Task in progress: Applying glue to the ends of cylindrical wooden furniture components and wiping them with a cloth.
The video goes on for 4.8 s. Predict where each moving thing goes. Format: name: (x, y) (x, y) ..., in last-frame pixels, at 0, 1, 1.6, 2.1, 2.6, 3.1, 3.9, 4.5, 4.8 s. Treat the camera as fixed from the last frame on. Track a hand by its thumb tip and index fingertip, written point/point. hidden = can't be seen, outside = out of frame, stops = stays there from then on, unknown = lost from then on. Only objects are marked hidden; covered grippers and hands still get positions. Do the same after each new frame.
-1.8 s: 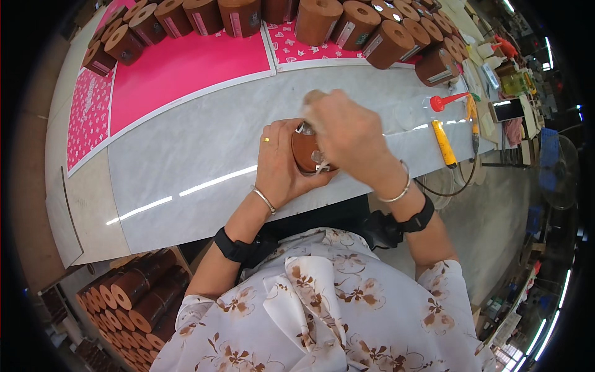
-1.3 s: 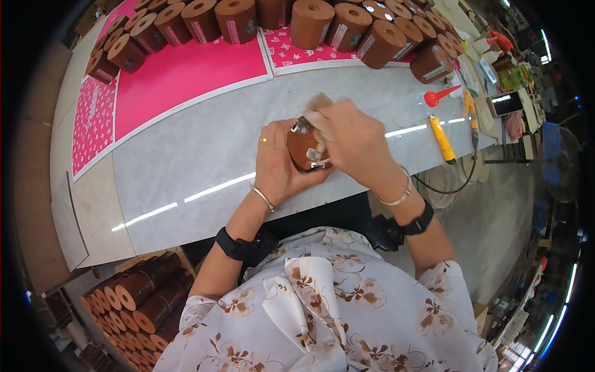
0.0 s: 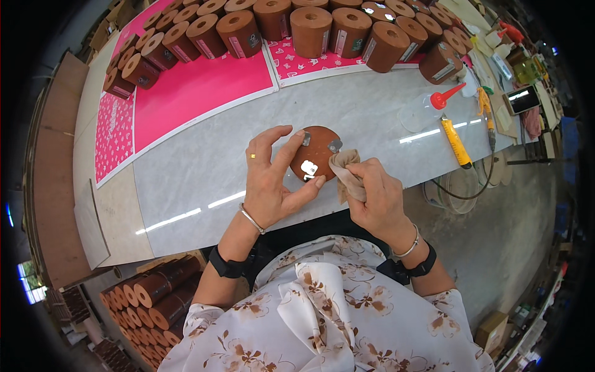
beige wiping cloth: (346, 173) (346, 173) (346, 173) (346, 176) (347, 177) (365, 160) (382, 150) (357, 151) (357, 137)
brown wooden cylinder with metal brackets: (315, 154) (314, 155) (315, 154) (323, 155) (327, 151) (312, 156) (333, 145) (314, 147) (255, 171)
left hand: (317, 180)/(304, 136) (319, 185)/(305, 134) (307, 146)/(291, 111) (335, 141)/(325, 128) (329, 136)/(329, 128) (320, 188)/(288, 121) (346, 179)/(306, 129) (324, 178)/(289, 142) (293, 207)/(241, 176)
right hand: (346, 181)/(352, 168) (346, 182)/(351, 167) (348, 182)/(351, 168) (347, 183)/(353, 168) (342, 180)/(352, 169) (368, 167)/(369, 152) (383, 146)/(380, 138) (356, 150)/(354, 139) (354, 135)/(351, 128)

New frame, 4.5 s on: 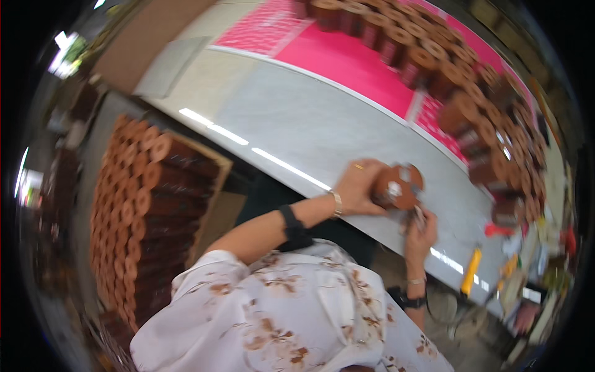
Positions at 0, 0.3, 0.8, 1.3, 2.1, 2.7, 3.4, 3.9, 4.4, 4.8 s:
beige wiping cloth: (416, 218) (420, 211) hidden hidden hidden hidden hidden hidden (417, 206) (407, 207)
brown wooden cylinder with metal brackets: (398, 187) (362, 157) (92, 237) (101, 264) (88, 271) (84, 267) (85, 262) (87, 260) (87, 260) hidden
left hand: (383, 211)/(388, 168) (359, 206)/(344, 153) (109, 232)/(102, 226) (114, 258)/(106, 268) (95, 265)/(93, 276) (89, 260)/(88, 277) (89, 255)/(91, 270) (77, 262)/(79, 278) (47, 230)/(42, 226) (82, 135)/(76, 92)
right hand: (415, 217)/(421, 209) (420, 208)/(422, 202) (403, 196)/(409, 192) (341, 191)/(349, 184) (335, 190)/(344, 179) (362, 203)/(372, 190) (378, 210)/(388, 193) (430, 176)/(432, 182) (418, 203)/(424, 202) (410, 208)/(416, 203)

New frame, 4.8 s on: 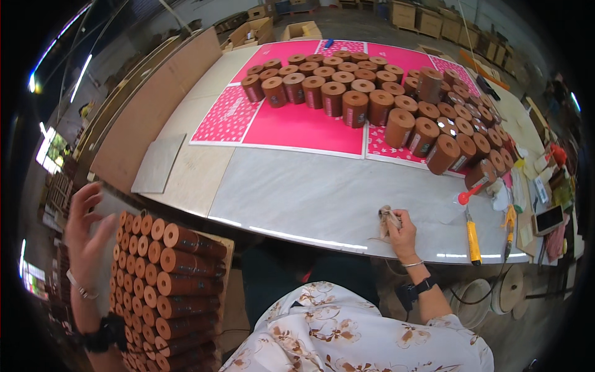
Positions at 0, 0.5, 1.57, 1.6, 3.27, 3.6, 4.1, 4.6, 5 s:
beige wiping cloth: (388, 220) (376, 225) (379, 222) (378, 221) (324, 215) (324, 221) (309, 207) (326, 178) (335, 189)
brown wooden cylinder with metal brackets: (355, 109) (355, 109) (333, 170) (328, 179) (331, 207) (332, 205) (333, 202) (328, 206) (327, 206)
left hand: (110, 219)/(98, 185) (341, 124)/(330, 97) (325, 186)/(326, 141) (323, 194)/(323, 148) (341, 231)/(322, 195) stops
right hand: (390, 220)/(393, 214) (375, 230)/(381, 221) (377, 226)/(383, 216) (376, 226)/(382, 216) (330, 227)/(327, 217) (326, 227)/(321, 217) (320, 216)/(314, 207) (327, 192)/(324, 184) (325, 201)/(335, 183)

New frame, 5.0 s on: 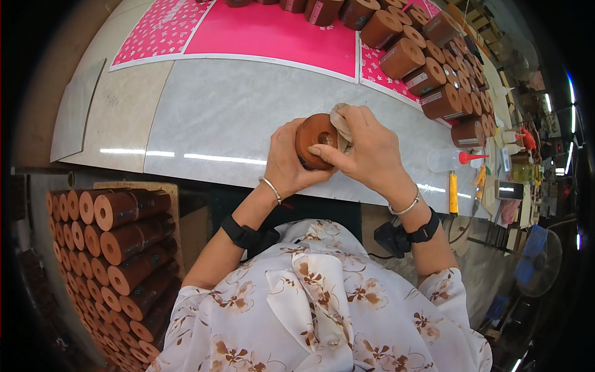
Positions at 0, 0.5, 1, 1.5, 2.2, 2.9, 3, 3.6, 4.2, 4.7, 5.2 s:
beige wiping cloth: (341, 125) (347, 125) (352, 126) (328, 111) (349, 104) (336, 123) (350, 115) (304, 151) (353, 117) (363, 127) (370, 133)
brown wooden cylinder with metal brackets: (319, 142) (321, 142) (316, 125) (302, 129) (320, 137) (318, 145) (323, 144) (333, 140) (329, 149) (330, 151) (335, 155)
left hand: (332, 170)/(308, 121) (332, 170)/(308, 120) (321, 152)/(298, 109) (311, 161)/(278, 119) (320, 170)/(295, 125) (313, 176)/(302, 136) (319, 180)/(300, 133) (317, 176)/(303, 135) (326, 180)/(311, 136) (325, 185)/(306, 138) (329, 190)/(313, 140)
right hand: (326, 140)/(341, 117) (340, 127)/(344, 114) (348, 126)/(350, 115) (320, 136)/(319, 121) (345, 122)/(345, 113) (330, 143)/(330, 135) (351, 123)/(352, 112) (315, 158)/(314, 150) (343, 135)/(345, 127) (356, 144)/(357, 132) (360, 143)/(364, 133)

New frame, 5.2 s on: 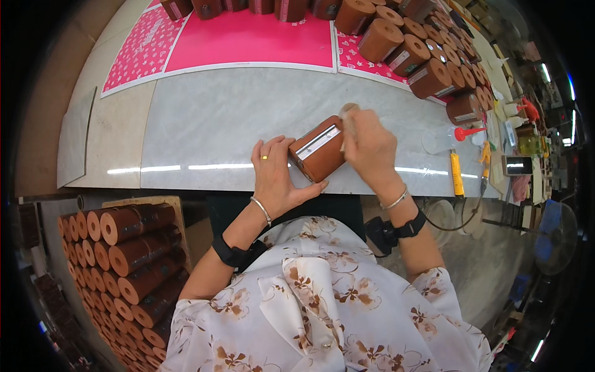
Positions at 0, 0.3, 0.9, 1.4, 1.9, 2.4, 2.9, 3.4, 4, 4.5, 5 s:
beige wiping cloth: (349, 120) (350, 124) (367, 131) (268, 118) (298, 115) (279, 148) (361, 137) (362, 130) hidden hidden hidden
brown wooden cylinder with metal brackets: (319, 149) (325, 150) (297, 139) (282, 144) (296, 140) (298, 136) (289, 132) (137, 210) outside outside outside
left hand: (318, 185)/(293, 137) (315, 182)/(301, 138) (302, 170)/(279, 113) (303, 162)/(276, 111) (309, 164)/(279, 113) (306, 162)/(276, 113) (306, 162)/(268, 113) (170, 239)/(126, 233) outside outside outside
right hand: (341, 133)/(342, 122) (338, 134)/(338, 126) (363, 129)/(364, 128) (285, 135)/(272, 123) (298, 136)/(290, 122) (295, 159)/(282, 146) (359, 137)/(360, 135) (362, 124)/(362, 119) (366, 117)/(378, 112) (354, 122)/(370, 121) (332, 135)/(351, 131)

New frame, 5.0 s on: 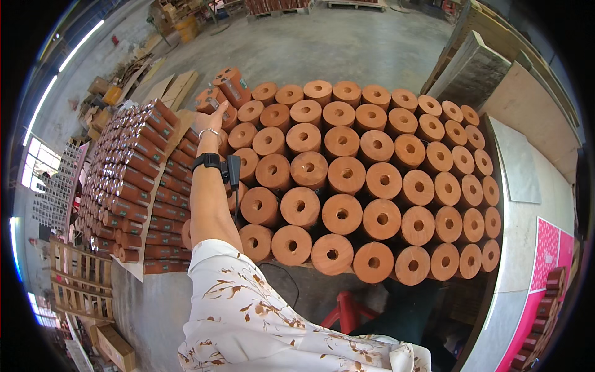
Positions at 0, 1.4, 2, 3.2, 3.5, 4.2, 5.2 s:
brown wooden cylinder with metal brackets: (213, 102) (238, 133) (238, 133) hidden hidden hidden hidden
bunch of three brown wooden cylinders: hidden hidden hidden (549, 286) (547, 284) (484, 367) outside

